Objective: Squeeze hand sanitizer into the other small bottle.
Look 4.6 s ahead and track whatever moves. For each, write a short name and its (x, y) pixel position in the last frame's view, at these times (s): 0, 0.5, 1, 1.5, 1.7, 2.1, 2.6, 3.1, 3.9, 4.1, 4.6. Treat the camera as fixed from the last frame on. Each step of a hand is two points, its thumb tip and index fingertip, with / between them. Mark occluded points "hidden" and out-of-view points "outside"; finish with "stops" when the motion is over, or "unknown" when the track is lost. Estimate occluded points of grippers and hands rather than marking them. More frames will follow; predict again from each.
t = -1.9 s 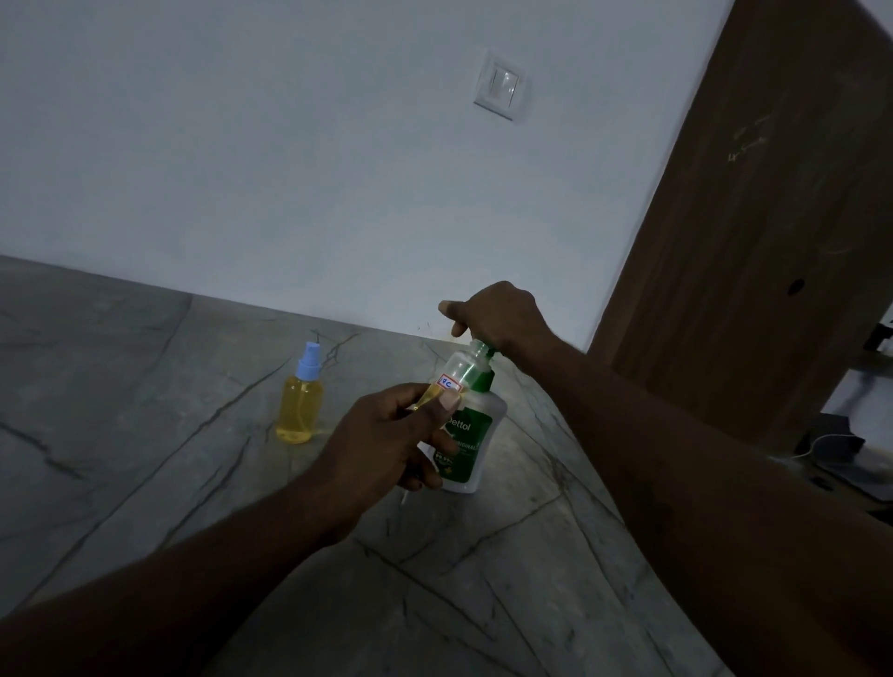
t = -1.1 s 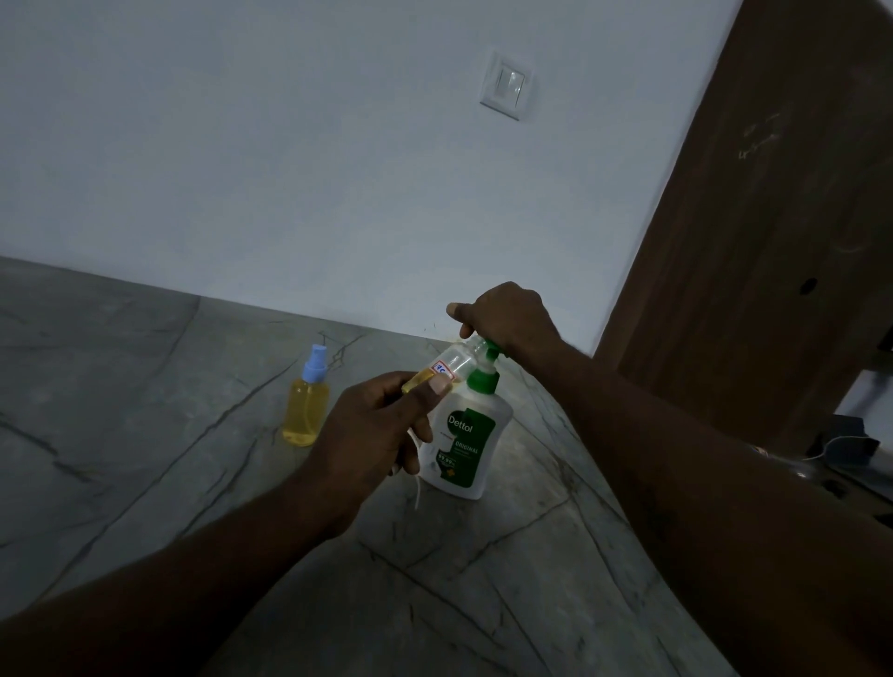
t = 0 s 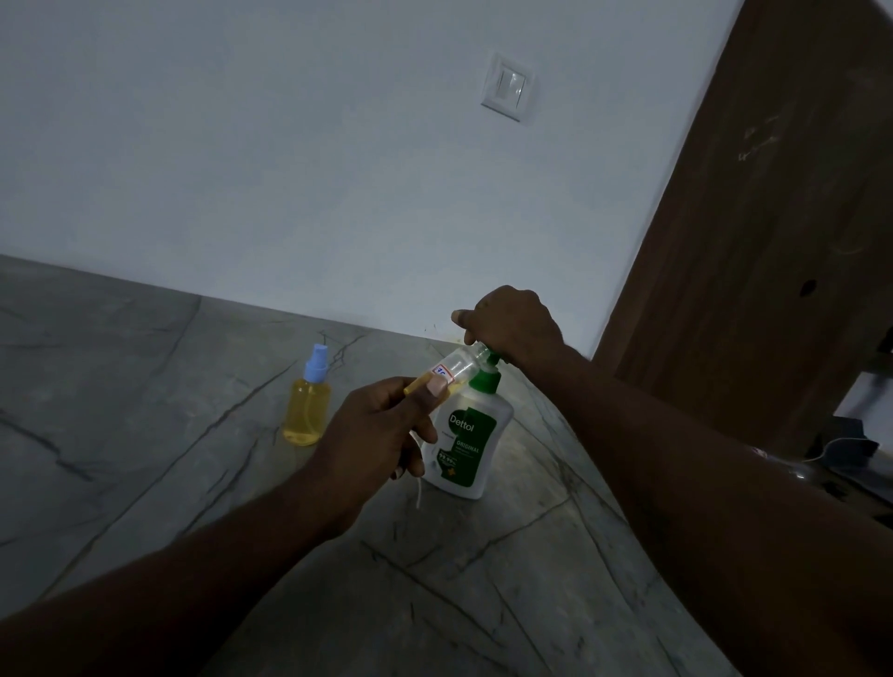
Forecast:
white spray cap with dip tube: (417, 461) (417, 466) (417, 469) (419, 466) (419, 465) (418, 464) (419, 467) (418, 479) stops
right hand: (454, 317)/(472, 336) (455, 314)/(470, 337) (455, 318)/(472, 339) (455, 306)/(472, 327) (456, 306)/(473, 328) (455, 307)/(472, 330) (453, 297)/(473, 319) (456, 305)/(470, 333) (457, 311)/(464, 341) (452, 303)/(467, 329) (447, 310)/(463, 344)

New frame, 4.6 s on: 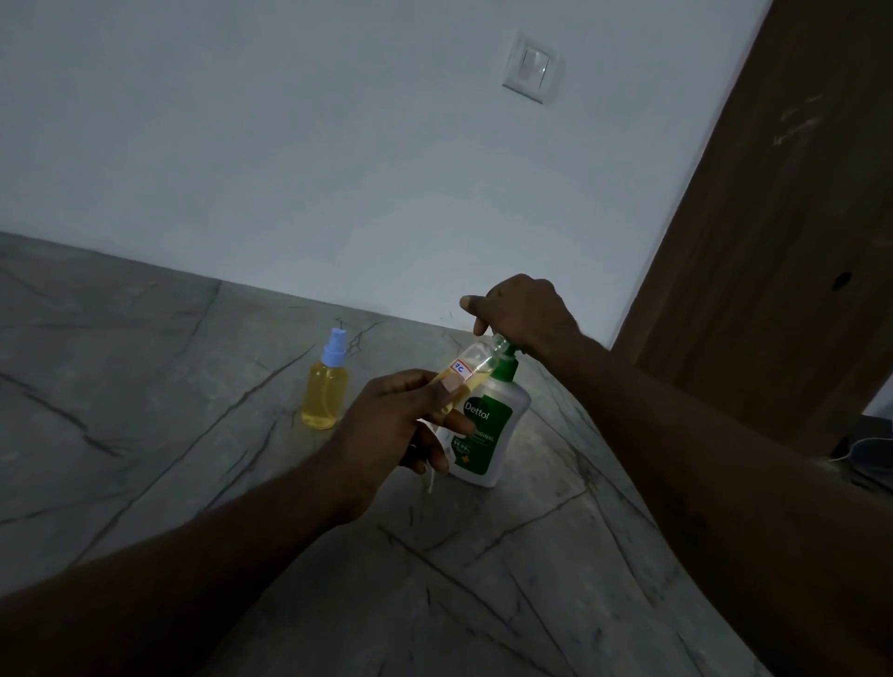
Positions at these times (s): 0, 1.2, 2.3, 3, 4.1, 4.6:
left hand: (452, 377)/(467, 389) (436, 365)/(463, 387) (442, 360)/(465, 381) (440, 358)/(468, 383) (443, 380)/(465, 394) (447, 376)/(466, 388)
right hand: (465, 297)/(481, 331) (465, 298)/(479, 328) (463, 284)/(487, 318) (463, 286)/(482, 314) (462, 291)/(478, 321) (460, 264)/(474, 314)

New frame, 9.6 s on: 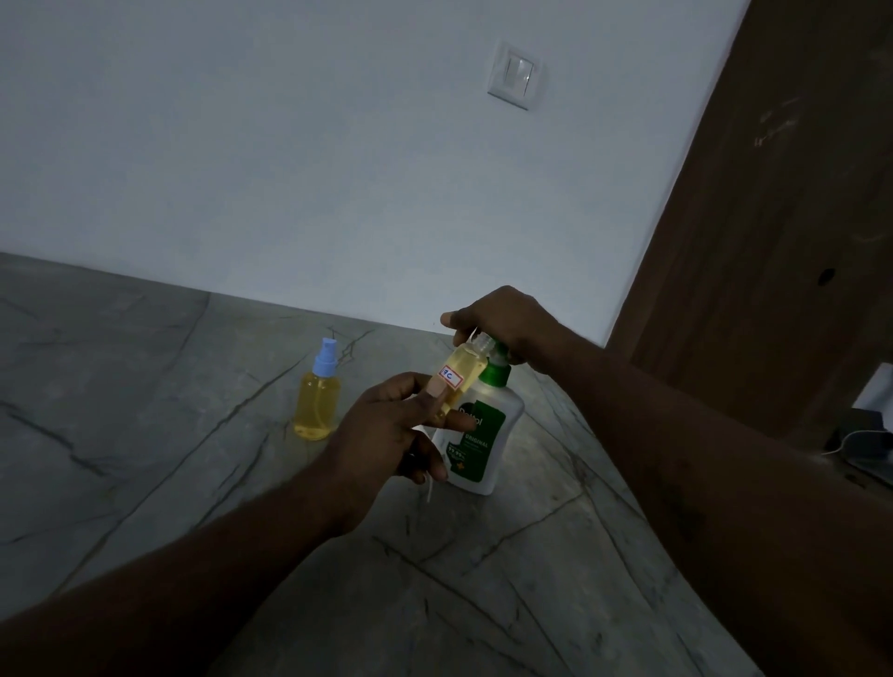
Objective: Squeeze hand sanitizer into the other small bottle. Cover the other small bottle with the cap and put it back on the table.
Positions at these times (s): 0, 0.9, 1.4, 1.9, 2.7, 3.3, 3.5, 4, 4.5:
small clear bottle with red and white label: (452, 380) (455, 381) (455, 381) (455, 383) (456, 381) (439, 362) (437, 364) (416, 387) (392, 410)
white spray cap with dip tube: (428, 477) (429, 478) (431, 482) (430, 484) (432, 485) (422, 455) (417, 449) (411, 431) (428, 404)
left hand: (438, 386)/(456, 391) (443, 393)/(457, 397) (445, 397)/(460, 397) (444, 396)/(460, 396) (443, 395)/(463, 393) (426, 385)/(442, 370) (430, 380)/(439, 365) (418, 406)/(410, 392) (407, 430)/(380, 418)
right hand: (444, 316)/(459, 338) (444, 316)/(459, 340) (443, 313)/(457, 339) (443, 314)/(456, 343) (449, 280)/(463, 332) (525, 270)/(528, 303) (494, 351)/(497, 374) (406, 479)/(406, 424) (406, 482)/(401, 458)

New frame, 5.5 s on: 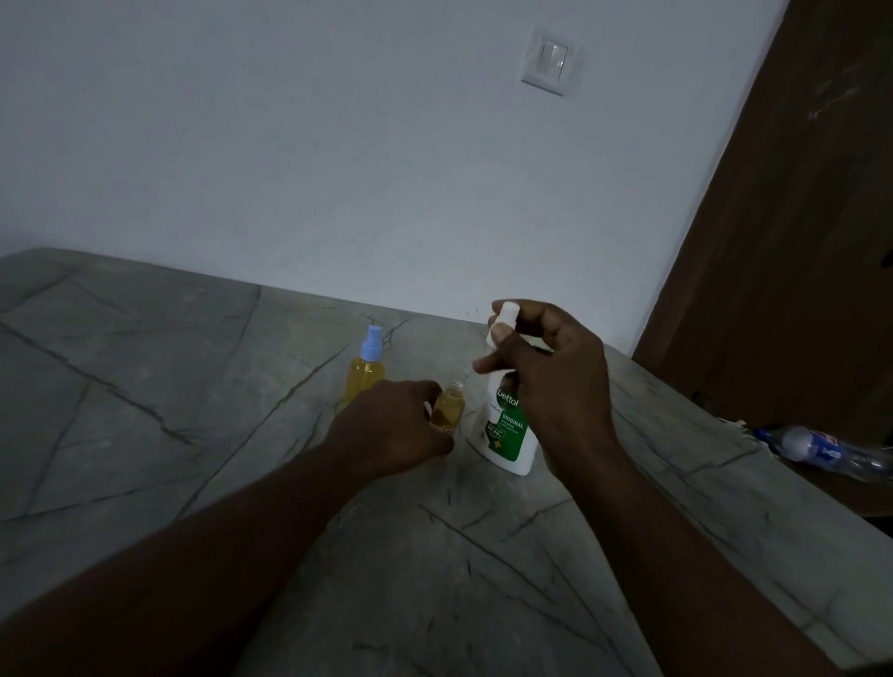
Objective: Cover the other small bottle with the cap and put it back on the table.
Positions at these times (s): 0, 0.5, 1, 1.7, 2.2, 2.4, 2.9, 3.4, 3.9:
small clear bottle with red and white label: (446, 412) (449, 414) (456, 422) (458, 429) (459, 429) stops
white spray cap with dip tube: (504, 324) (487, 334) (467, 383) (473, 385) stops
left hand: (457, 436)/(442, 408) (460, 436)/(447, 411) (467, 449)/(451, 422) (474, 444)/(458, 401) (475, 446)/(462, 406) (470, 454)/(473, 416) (468, 454)/(466, 420) (477, 452)/(458, 416) (472, 461)/(465, 427)
right hand: (505, 327)/(502, 307) (489, 333)/(487, 318) (472, 389)/(465, 365) (480, 392)/(471, 366) (482, 391)/(473, 368) (481, 393)/(472, 369) (486, 396)/(477, 373) stops

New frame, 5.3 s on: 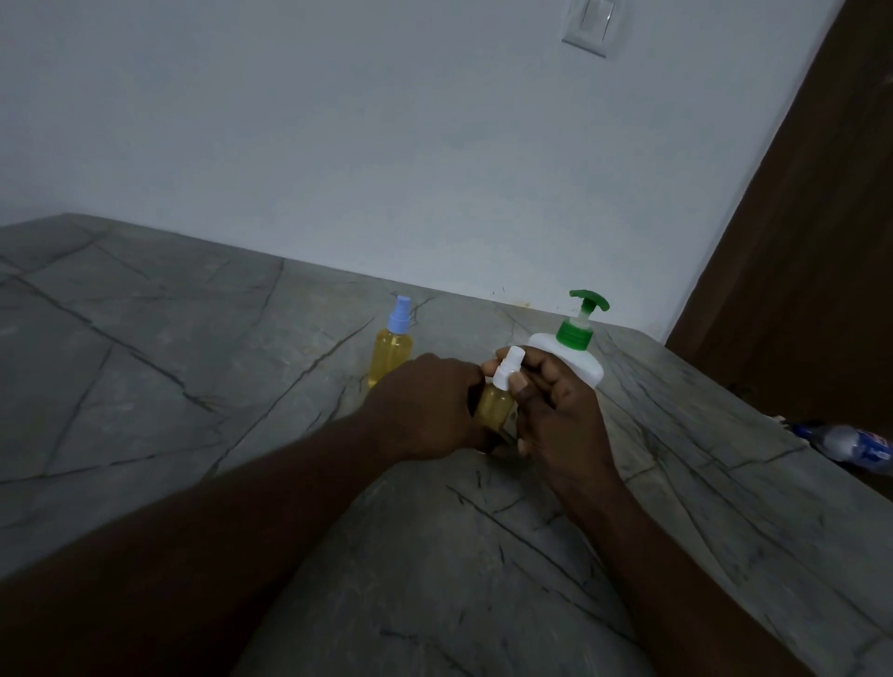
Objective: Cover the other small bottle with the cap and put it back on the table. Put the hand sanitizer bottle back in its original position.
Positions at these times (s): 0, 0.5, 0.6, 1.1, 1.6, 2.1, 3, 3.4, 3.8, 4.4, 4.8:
small clear bottle with red and white label: (493, 413) (491, 413) (492, 412) (494, 414) (494, 410) (493, 407) (440, 382) (434, 374) (437, 373) (443, 366) (443, 366)
white spray cap with dip tube: (509, 367) (508, 367) (509, 366) (508, 365) (510, 366) (507, 365) (452, 336) (447, 328) stops
white and green Dettol pump bottle: (571, 368) (571, 368) (571, 368) (571, 368) (571, 368) (571, 368) (571, 368) (571, 368) (571, 368) (571, 368) (571, 390)
left hand: (506, 438)/(485, 404) (503, 445)/(489, 406) (494, 445)/(496, 417) (503, 445)/(491, 410) (497, 437)/(482, 402) (498, 437)/(469, 404) (410, 376)/(376, 343) (397, 376)/(372, 353) (403, 389)/(377, 339) (467, 417)/(439, 410) (494, 445)/(477, 427)
right hand: (516, 377)/(505, 351) (516, 377)/(510, 351) (519, 377)/(508, 353) (510, 380)/(511, 351) (505, 381)/(501, 353) (498, 381)/(510, 351) (427, 366)/(441, 353) (426, 358)/(440, 338) (420, 370)/(461, 331) (515, 414)/(532, 433) (533, 421)/(583, 394)

